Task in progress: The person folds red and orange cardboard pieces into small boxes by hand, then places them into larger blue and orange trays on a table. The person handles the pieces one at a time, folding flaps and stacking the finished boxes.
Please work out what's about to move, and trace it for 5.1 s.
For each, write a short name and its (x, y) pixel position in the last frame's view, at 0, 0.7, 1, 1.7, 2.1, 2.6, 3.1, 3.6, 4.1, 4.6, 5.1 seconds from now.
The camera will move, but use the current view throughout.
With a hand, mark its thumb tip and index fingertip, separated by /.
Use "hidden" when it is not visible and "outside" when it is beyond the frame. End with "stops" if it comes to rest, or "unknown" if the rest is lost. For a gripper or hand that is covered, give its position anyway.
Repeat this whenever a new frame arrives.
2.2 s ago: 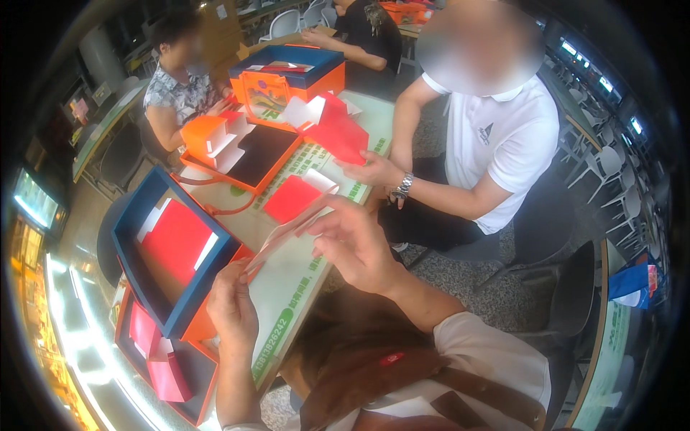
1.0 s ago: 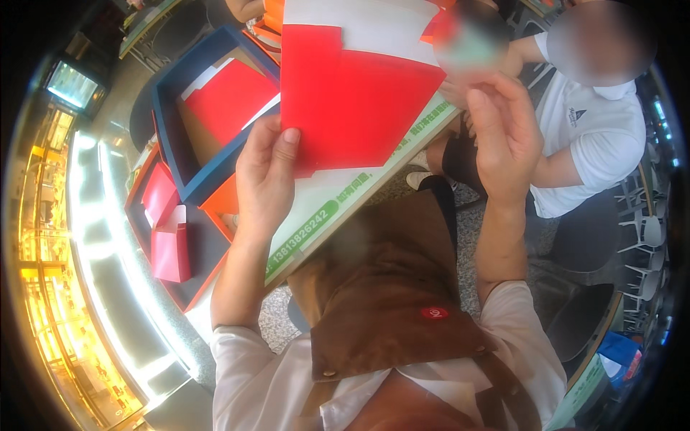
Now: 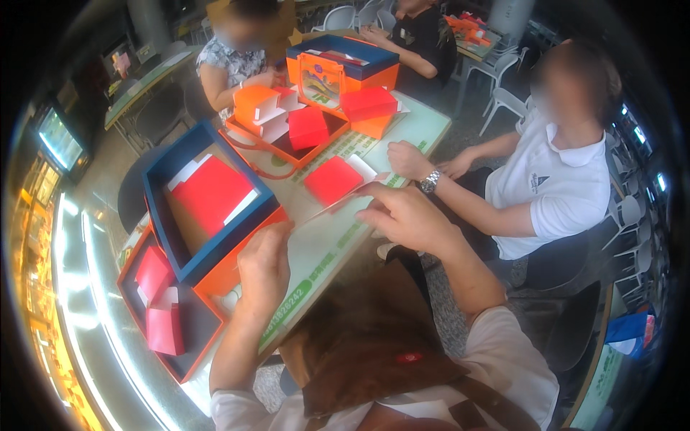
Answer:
red folding cardboard box: (329, 209) (337, 260) (331, 279) (325, 281) (316, 267) (308, 255) (285, 236) (293, 219) (312, 197) (298, 202) (300, 201)
left hand: (282, 239)/(287, 228) (306, 270)/(316, 223) (317, 285)/(323, 240) (337, 348)/(292, 241) (342, 345)/(278, 241) (339, 319)/(259, 229) (317, 289)/(216, 211) (313, 269)/(235, 184) (324, 266)/(276, 179) (313, 258)/(277, 182) (307, 245)/(275, 185)
right hand: (366, 218)/(362, 201) (352, 279)/(342, 261) (360, 311)/(348, 290) (355, 316)/(331, 272) (350, 310)/(333, 272) (343, 291)/(327, 248) (322, 291)/(316, 192) (314, 279)/(312, 188) (322, 265)/(316, 190) (312, 259)/(311, 191) (308, 245)/(313, 194)

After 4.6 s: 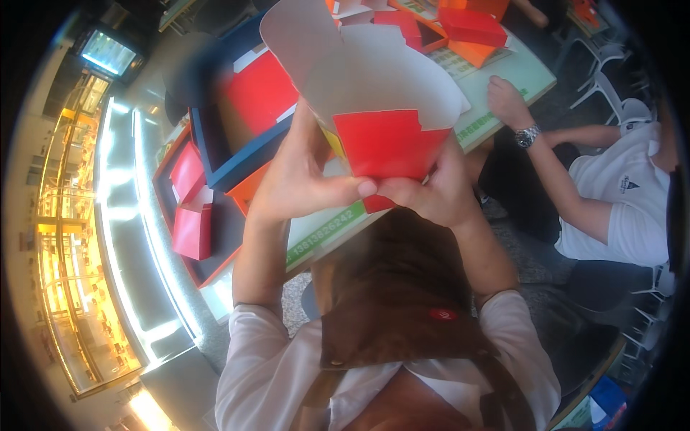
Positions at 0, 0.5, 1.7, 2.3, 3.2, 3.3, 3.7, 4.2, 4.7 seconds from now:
red folding cardboard box: (375, 113) (378, 112) (346, 165) (342, 168) (381, 158) (377, 141) (365, 133) (365, 141) (361, 148)
left hand: (379, 192)/(350, 82) (375, 172)/(348, 86) (291, 192)/(343, 131) (327, 156)/(346, 108) (366, 215)/(320, 78) (365, 204)/(327, 98) (346, 140)/(324, 131) (340, 121)/(320, 128) (334, 118)/(312, 132)
right hand: (376, 189)/(395, 102) (376, 169)/(396, 107) (430, 130)/(402, 76) (419, 166)/(403, 149) (452, 178)/(440, 173) (448, 158)/(435, 152) (425, 143)/(413, 135) (407, 148)/(411, 131) (400, 145)/(408, 133)

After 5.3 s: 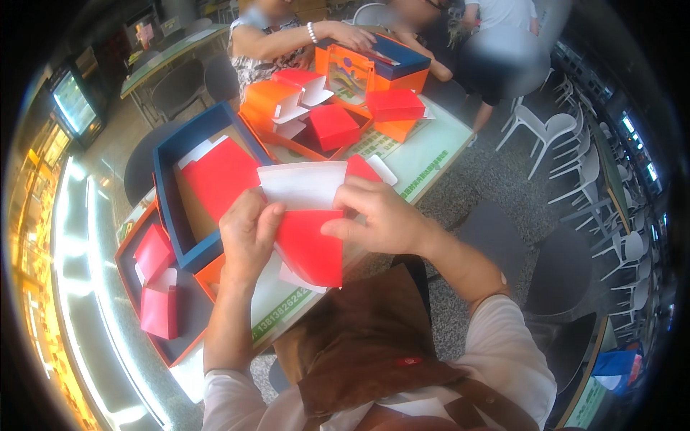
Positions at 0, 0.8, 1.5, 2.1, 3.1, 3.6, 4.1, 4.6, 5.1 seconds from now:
red folding cardboard box: (307, 227) (312, 225) (305, 221) (301, 223) (313, 260) (311, 267) (315, 220) (328, 222) (349, 263)
left hand: (284, 201)/(265, 215) (294, 205)/(280, 207) (283, 196)/(241, 157) (277, 190)/(262, 162) (279, 195)/(282, 188) (280, 200)/(281, 203) (324, 233)/(272, 165) (325, 229)/(291, 173) (308, 213)/(305, 176)
right hand: (330, 225)/(344, 213) (340, 213)/(357, 210) (335, 194)/(345, 139) (328, 171)/(332, 136) (321, 191)/(322, 192) (310, 203)/(313, 204) (340, 166)/(338, 165) (348, 179)/(345, 162) (366, 182)/(357, 177)

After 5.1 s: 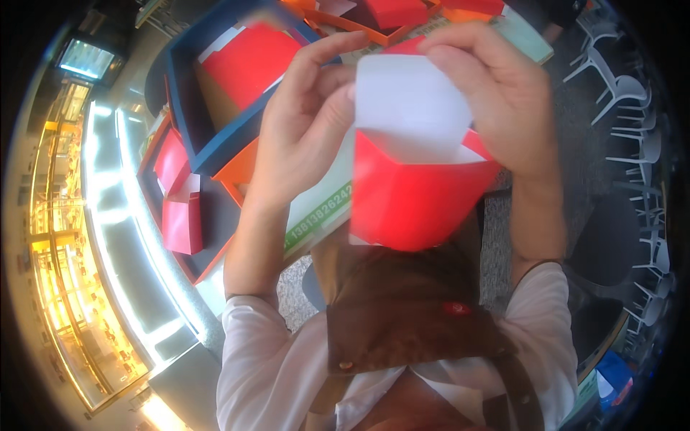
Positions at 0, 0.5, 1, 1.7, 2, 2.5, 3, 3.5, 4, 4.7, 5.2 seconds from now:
red folding cardboard box: (415, 164) (411, 104) (424, 101) (435, 112) (406, 65) (418, 106) (417, 87) (431, 116) (423, 135) (414, 120) (419, 101)
left hand: (361, 88)/(356, 40) (389, 105)/(362, 59) (410, 140)/(368, 58) (391, 135)/(369, 78) (348, 113)/(320, 60) (397, 136)/(383, 75) (393, 126)/(371, 65) (387, 149)/(377, 80) (387, 157)/(386, 93) (376, 139)/(362, 79) (389, 139)/(393, 76)
right hand: (448, 56)/(433, 48) (487, 15)/(479, 5) (475, 17)/(471, 15) (482, 49)/(475, 41) (520, 90)/(533, 60) (457, 127)/(444, 101) (480, 99)/(463, 70) (504, 147)/(477, 140) (486, 172)/(480, 148) (487, 149)/(485, 117) (480, 96)/(486, 84)

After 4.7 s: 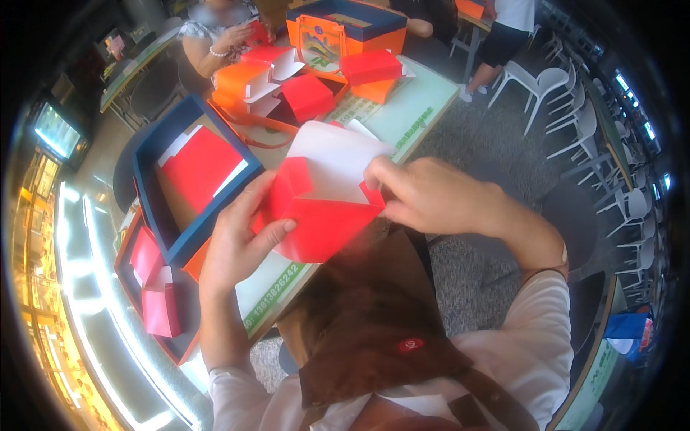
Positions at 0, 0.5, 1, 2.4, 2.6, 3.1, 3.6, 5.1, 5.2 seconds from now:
red folding cardboard box: (323, 203) (324, 187) (339, 189) (330, 192) (319, 174) (322, 182) (306, 190) (304, 213) (304, 214)
left hand: (298, 224)/(281, 178) (308, 222)/(294, 176) (324, 224)/(321, 182) (325, 218)/(311, 175) (309, 210)/(277, 166) (298, 202)/(277, 160) (295, 204)/(234, 155) (289, 193)/(251, 161) (290, 196)/(254, 167)
right hand: (389, 207)/(381, 182) (373, 166)/(379, 154) (357, 175)/(359, 164) (365, 167)/(360, 169) (362, 152)/(353, 140) (365, 159)/(370, 84) (342, 168)/(343, 105) (342, 150)/(320, 141) (343, 152)/(320, 143)

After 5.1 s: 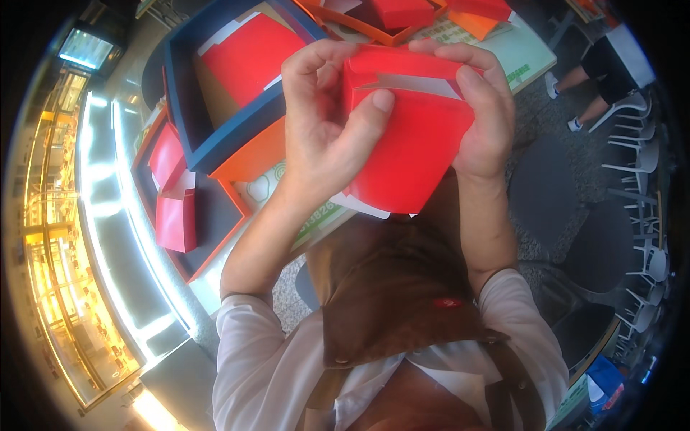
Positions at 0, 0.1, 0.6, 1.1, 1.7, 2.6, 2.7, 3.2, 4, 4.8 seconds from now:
red folding cardboard box: (401, 131) (401, 133) (402, 133) (395, 137) (399, 137) (388, 123) (389, 123) (395, 99) (448, 124) (416, 110)
left hand: (390, 100)/(343, 44) (389, 104)/(345, 54) (378, 96)/(350, 59) (348, 88)/(351, 57) (355, 86)/(376, 67) (319, 62)/(333, 37) (323, 61)/(337, 39) (301, 46)/(296, 29) (303, 120)/(317, 55) (408, 125)/(383, 84)
right hand: (469, 71)/(443, 49) (469, 73)/(442, 52) (456, 69)/(438, 58) (454, 79)/(432, 65) (457, 83)/(440, 68) (424, 93)/(425, 40) (425, 90)/(424, 41) (498, 118)/(451, 55) (530, 132)/(521, 111) (477, 138)/(469, 79)

